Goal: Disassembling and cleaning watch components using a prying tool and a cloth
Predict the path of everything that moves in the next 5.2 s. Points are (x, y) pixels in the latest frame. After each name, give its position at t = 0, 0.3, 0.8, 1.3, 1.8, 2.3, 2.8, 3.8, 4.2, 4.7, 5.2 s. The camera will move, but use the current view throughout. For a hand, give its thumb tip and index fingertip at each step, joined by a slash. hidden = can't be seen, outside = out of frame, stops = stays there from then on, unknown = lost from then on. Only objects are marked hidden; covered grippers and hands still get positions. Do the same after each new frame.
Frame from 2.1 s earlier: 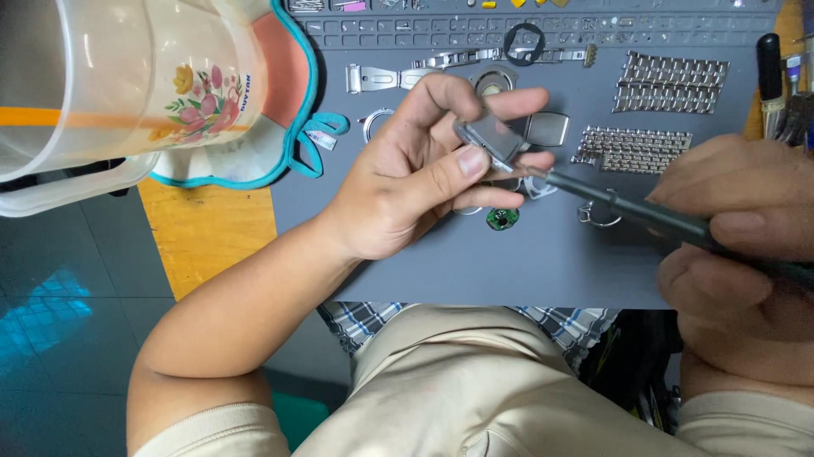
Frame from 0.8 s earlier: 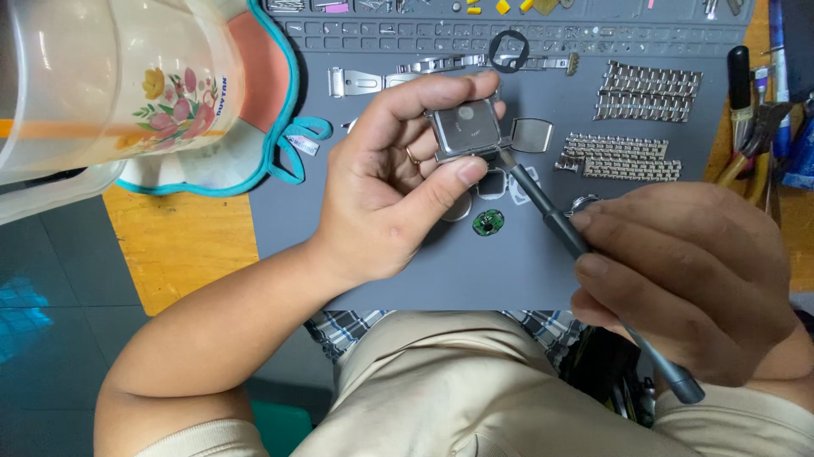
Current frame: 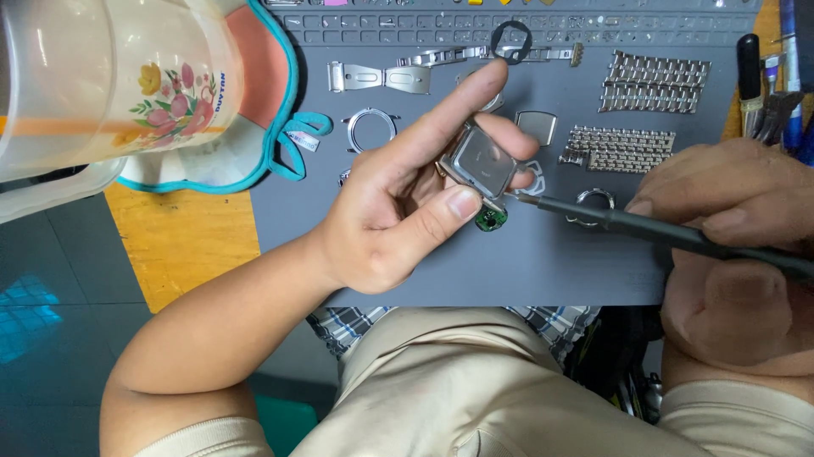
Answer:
dark pen-shaped prying tool: (668, 234) (665, 237) (662, 236) (610, 270) (654, 242) (646, 235) (580, 257) (579, 209) (579, 193) (564, 183) (598, 164)
square steel watch case frame: (478, 165) (483, 170) (486, 172) (455, 130) (462, 134) (471, 150) (451, 124) (492, 162) (504, 163) (510, 169) (518, 173)
square steel case back: (482, 160) (487, 165) (489, 168) (458, 127) (466, 131) (474, 146) (454, 120) (496, 160) (508, 163) (515, 168) (551, 177)
left hand: (467, 200)/(490, 77) (475, 203)/(495, 82) (477, 203)/(498, 86) (440, 163)/(459, 45) (451, 169)/(462, 43) (458, 182)/(481, 63) (438, 152)/(455, 35) (479, 192)/(504, 81) (500, 204)/(515, 109) (511, 201)/(527, 122) (518, 204)/(536, 127)
right hand: (769, 277)/(716, 235) (753, 275)/(712, 238) (731, 287)/(681, 233) (594, 316)/(598, 264) (684, 245)/(684, 219) (696, 283)/(665, 232) (571, 291)/(571, 258) (720, 218)/(687, 217) (526, 191)/(530, 138) (525, 186)/(532, 148) (544, 186)/(577, 174)

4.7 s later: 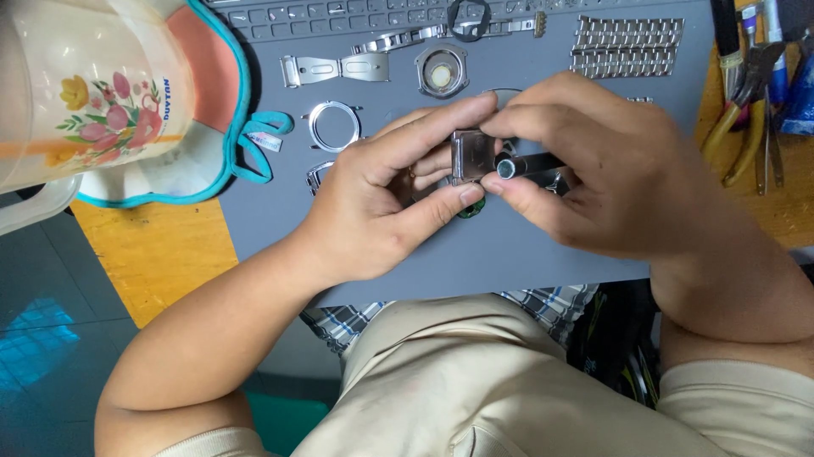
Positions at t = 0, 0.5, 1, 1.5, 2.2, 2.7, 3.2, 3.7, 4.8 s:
dark pen-shaped prying tool: (532, 166) (565, 144) (559, 68) (647, 125) (627, 137) (621, 120) (611, 103) (608, 124) (526, 161)
square steel watch case frame: (473, 156) (480, 160) (456, 131) (457, 130) (452, 138) (450, 142) (440, 146) (440, 147) (298, 48)
square steel case back: (476, 155) (514, 162) (537, 78) stops
watch movement with square dial: hidden (481, 159) (455, 131) (456, 130) (450, 138) (445, 145) (438, 147) (437, 148) (301, 50)
white rectangular movement holder: hidden (481, 150) (465, 133) (467, 134) (461, 141) (456, 147) (450, 149) (449, 149) (313, 45)
left hand: (476, 190)/(483, 104) (483, 193)/(494, 109) (450, 155)/(456, 67) (429, 141)/(458, 78) (438, 151)/(459, 95) (442, 149)/(465, 106) (438, 149)/(459, 113) (441, 150)/(462, 118) (304, 70)/(283, 27)
right hand: (493, 172)/(495, 132) (511, 171)/(543, 156) (548, 95)/(574, 62) (729, 78)/(678, 104) (662, 148)/(643, 106) (676, 120)/(646, 88) (663, 82)/(623, 78) (660, 105)/(643, 99) (516, 172)/(509, 135)

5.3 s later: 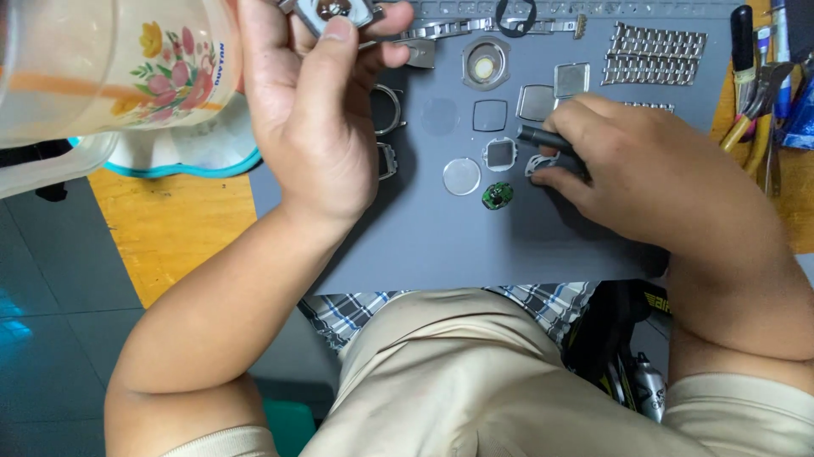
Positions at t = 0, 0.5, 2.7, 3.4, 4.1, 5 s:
dark pen-shaped prying tool: (549, 141) outside (655, 1) (592, 119) (604, 110) (604, 108)
square steel watch case frame: (333, 10) (422, 29) (512, 101) (530, 112) (530, 106) (528, 104)
watch movement with square dial: (333, 9) (422, 33) (511, 102) (531, 121) (531, 108) (528, 105)
white rectangular movement holder: (348, 13) (435, 29) hidden hidden hidden hidden
left hand: (339, 23)/outside (403, 39)/outside (487, 85)/(528, 50) (519, 138)/(524, 74) (511, 111)/(518, 106) (506, 112)/(516, 107)
right hand: (542, 177)/(562, 146) outside/(616, 4) outside (547, 130)/(551, 116) (543, 112)/(559, 88) (538, 105)/(560, 79)

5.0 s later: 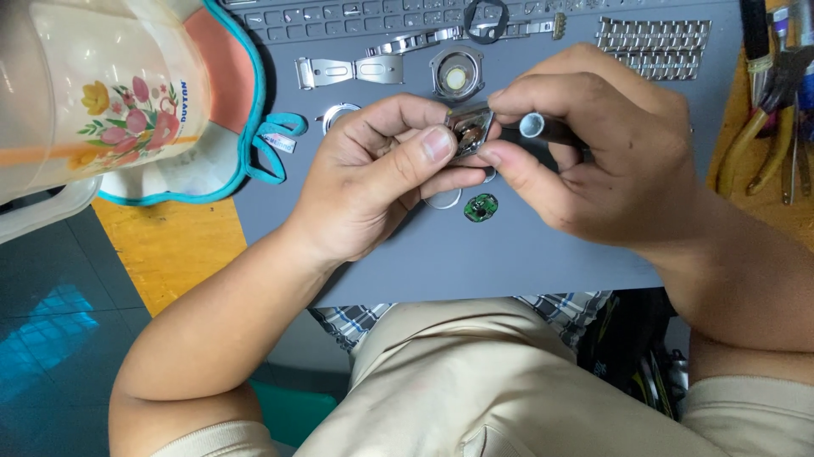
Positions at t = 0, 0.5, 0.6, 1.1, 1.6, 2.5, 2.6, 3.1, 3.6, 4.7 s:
dark pen-shaped prying tool: (549, 132) (529, 159) (527, 160) (531, 159) (556, 135) (535, 146) (539, 157) (517, 189) (554, 168) (566, 92)
square steel watch case frame: (469, 132) (471, 127) (471, 129) (473, 133) (480, 145) (478, 138) (475, 138) (468, 134) (476, 133) (470, 129)
watch movement with square dial: (469, 133) (471, 130) (472, 132) (474, 135) (482, 150) (478, 141) stops
left hand: (443, 144)/(460, 134) (442, 144)/(465, 123) (443, 146)/(466, 125) (449, 156)/(467, 130) (456, 167)/(481, 144) (445, 150)/(477, 130) (446, 149)/(476, 129) (441, 149)/(465, 121) (445, 144)/(464, 121) (444, 130)/(486, 110)
right hand: (483, 131)/(498, 105) (473, 141)/(486, 116) (466, 146)/(486, 108) (470, 141)/(494, 112) (483, 148)/(501, 145) (466, 151)/(492, 109) (464, 148)/(495, 115) (475, 145)/(490, 124) (485, 132)/(504, 132) (497, 125)/(506, 131)

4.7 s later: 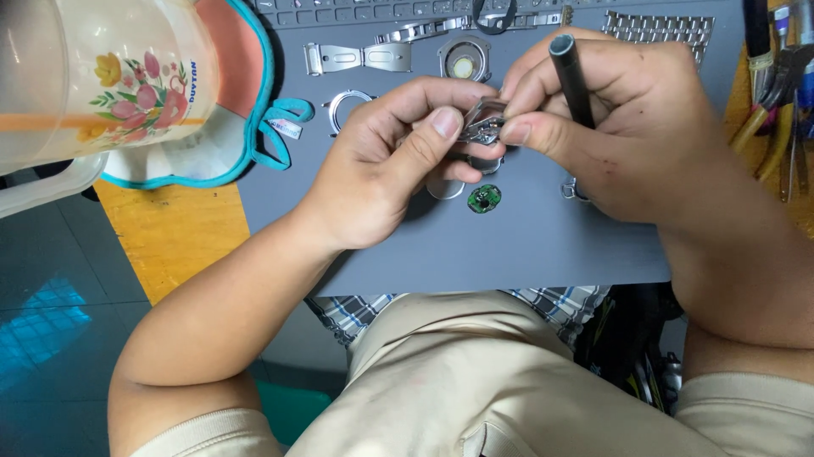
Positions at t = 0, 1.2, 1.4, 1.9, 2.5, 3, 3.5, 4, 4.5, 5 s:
dark pen-shaped prying tool: (574, 84) (612, 42) (633, 43) (624, 46) (615, 50) (599, 70) (656, 27) (670, 73) (662, 101) (656, 174)
square steel watch case frame: (478, 119) (498, 183) (502, 196) (555, 167) (540, 154) stops
watch movement with square dial: (485, 129) (524, 66) (539, 47) (535, 63) (531, 80) (508, 143) (493, 143) (483, 117) (474, 110) (467, 108)
left hand: (453, 119)/(494, 101) (485, 201)/(475, 199) (490, 203)/(505, 191) (548, 182)/(540, 174) (485, 124)/(485, 80) (492, 150)/(505, 95) (469, 138)/(487, 122) (467, 121)/(498, 84) (462, 128)/(478, 51) (460, 126)/(463, 50)
right hand: (505, 116)/(514, 122) (556, 47)/(558, 27) (573, 25)/(591, 29) unknown

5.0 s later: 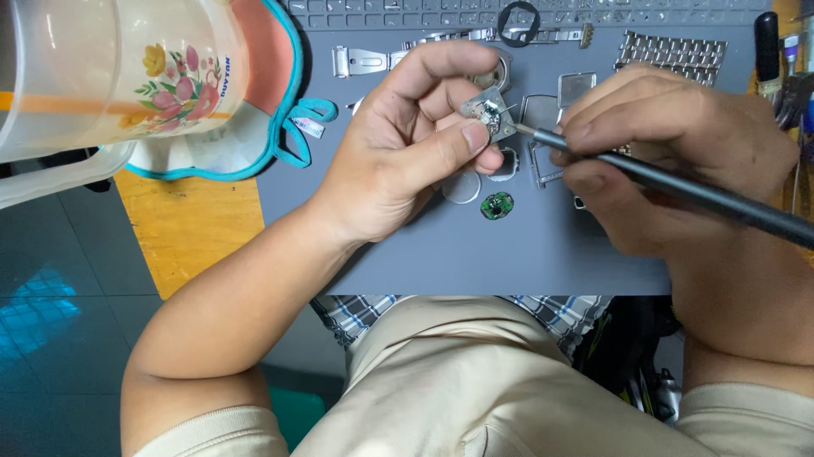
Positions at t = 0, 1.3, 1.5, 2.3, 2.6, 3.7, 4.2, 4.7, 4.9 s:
dark pen-shaped prying tool: (668, 184) (657, 217) (659, 202) (673, 200) (675, 222) (580, 175) (667, 72) (532, 16) (525, 15)
watch movement with square dial: (488, 116) (495, 108) (494, 111) (478, 125) (469, 132) (468, 136) (457, 114) (493, 125) (491, 122)
thin watch winding stem: hidden hidden hidden hidden hidden (517, 145) (585, 43) hidden hidden
left hand: (482, 132)/(487, 61) (484, 123)/(495, 74) (480, 127)/(492, 77) (489, 140)/(478, 106) (491, 147)/(472, 118) (499, 142)/(475, 126) (495, 121)/(473, 108) (478, 122)/(521, 84) (475, 114)/(521, 81)
right hand: (570, 163)/(586, 141) (551, 178)/(564, 143) (557, 176)/(570, 142) (573, 183)/(577, 157) (569, 196)/(574, 174) (521, 150)/(528, 156) (592, 37)/(610, 31) outside outside

